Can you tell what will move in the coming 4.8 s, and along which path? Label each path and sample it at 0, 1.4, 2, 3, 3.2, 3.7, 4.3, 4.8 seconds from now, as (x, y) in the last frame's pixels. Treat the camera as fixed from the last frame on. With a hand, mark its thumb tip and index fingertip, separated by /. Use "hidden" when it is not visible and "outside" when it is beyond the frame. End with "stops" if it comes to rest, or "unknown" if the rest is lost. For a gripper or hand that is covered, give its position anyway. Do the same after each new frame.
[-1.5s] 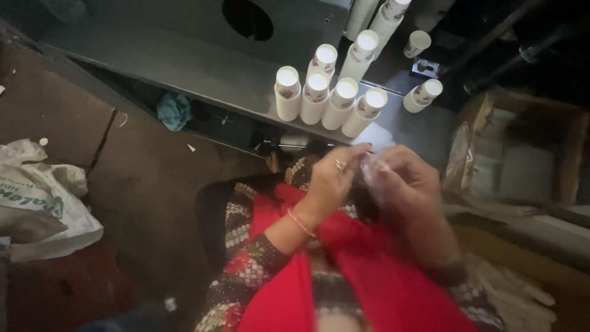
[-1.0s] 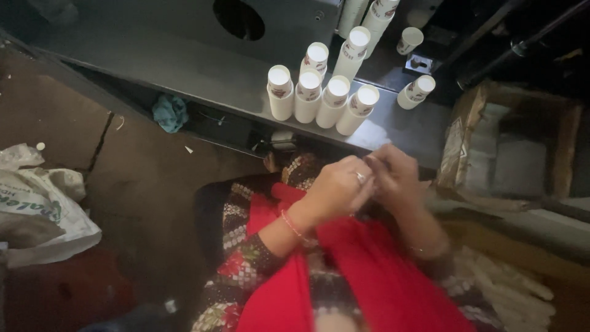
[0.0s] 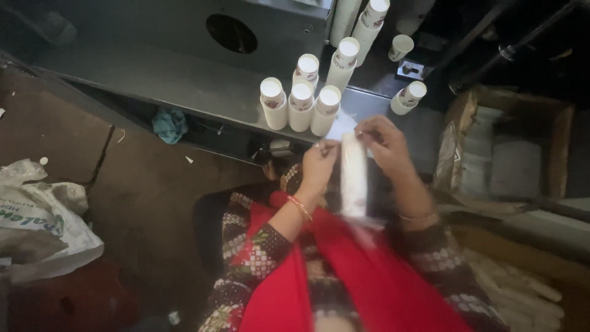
clear plastic bag: hidden hidden (484, 140) (433, 216) (454, 228) (437, 237) (445, 230) (452, 223)
left hand: (336, 148)/(338, 144) (377, 188)/(376, 189) (373, 186)/(373, 189) (418, 201)/(420, 200) (434, 194)/(433, 190) (413, 201)/(417, 197) (441, 229)/(446, 226) (444, 200)/(442, 197)
right hand: (360, 137)/(361, 133) (487, 164)/(487, 172) (491, 146)/(490, 140) (472, 243)/(471, 239) (505, 262)/(500, 258) (504, 277)/(501, 271) (455, 250)/(452, 237) (477, 251)/(470, 243)

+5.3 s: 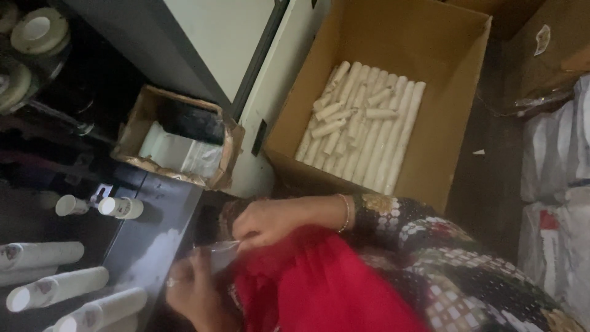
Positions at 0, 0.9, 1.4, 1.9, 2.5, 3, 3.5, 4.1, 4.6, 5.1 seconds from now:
left hand: (201, 253)/(202, 259) (204, 246)/(207, 250) (204, 248)/(205, 249) (199, 249)/(202, 251) (197, 247)/(203, 249) (195, 246)/(202, 247) (194, 251)/(198, 249) (194, 250)/(199, 250) (195, 250)/(199, 249) (188, 248)/(194, 244)
right hand: (244, 251)/(247, 243) (246, 251)/(250, 246) (246, 251)/(249, 246) (245, 253)/(248, 246) (246, 253)/(250, 246) (245, 256)/(248, 247) (244, 257)/(246, 249) (243, 259)/(246, 251) (245, 260)/(246, 252) (246, 265)/(249, 256)

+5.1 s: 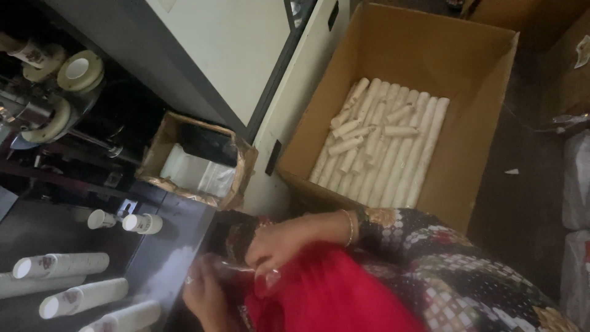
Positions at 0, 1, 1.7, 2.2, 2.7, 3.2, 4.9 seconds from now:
clear plastic bag: (240, 271) (242, 270) (240, 270) (240, 270) (238, 274) (232, 300) (241, 287)
left hand: (206, 261)/(212, 257) (211, 257)/(215, 255) (210, 259)/(214, 257) (211, 260)/(217, 257) (207, 265)/(211, 260) (207, 294)/(210, 288) (217, 292)/(220, 290)
right hand: (261, 278)/(263, 269) (262, 277)/(266, 267) (262, 277)/(264, 267) (261, 279)/(263, 269) (261, 282)/(263, 271) (250, 286)/(251, 279) outside

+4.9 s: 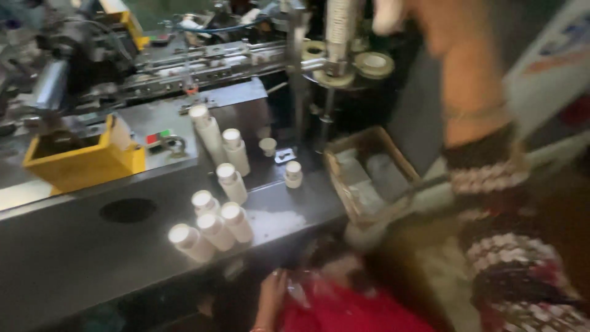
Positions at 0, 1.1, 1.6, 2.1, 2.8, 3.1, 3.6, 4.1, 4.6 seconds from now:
clear plastic bag: (302, 289) hidden hidden hidden (322, 284) (311, 291) (297, 278) hidden hidden
long stack of white paper cups: (387, 14) (378, 263) (365, 271) (385, 231) (335, 207) (311, 209) (281, 213) (282, 213) (303, 235)
right hand: (387, 28)/outside (410, 292)/(397, 272) (401, 286)/(391, 261) (387, 215)/(375, 193) (326, 230)/(330, 198) (307, 227)/(306, 200) (286, 228)/(277, 203) (280, 230)/(273, 210) (306, 249)/(304, 226)

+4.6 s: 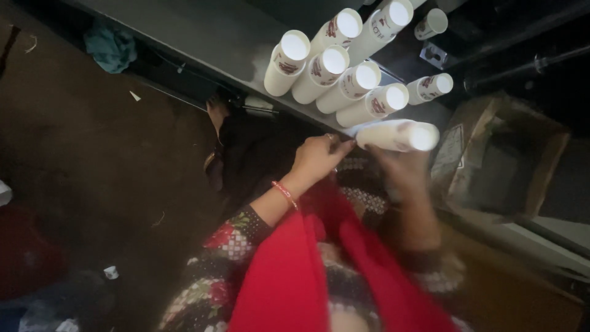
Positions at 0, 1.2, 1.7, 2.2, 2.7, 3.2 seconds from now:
clear plastic bag: hidden hidden (379, 186) (395, 185) (376, 216) (388, 207)
long stack of white paper cups: (395, 136) (411, 110) stops
left hand: (354, 144)/(338, 149) (389, 159)/(373, 157) (402, 149)/(403, 148) (385, 155)/(386, 154) (394, 164)/(400, 149) (393, 186)/(388, 181)
right hand: (373, 146)/(393, 127) (446, 83)/(474, 66) (383, 201)/(376, 193) (425, 202)/(411, 207) (425, 182)/(413, 186) (387, 153)/(391, 154)

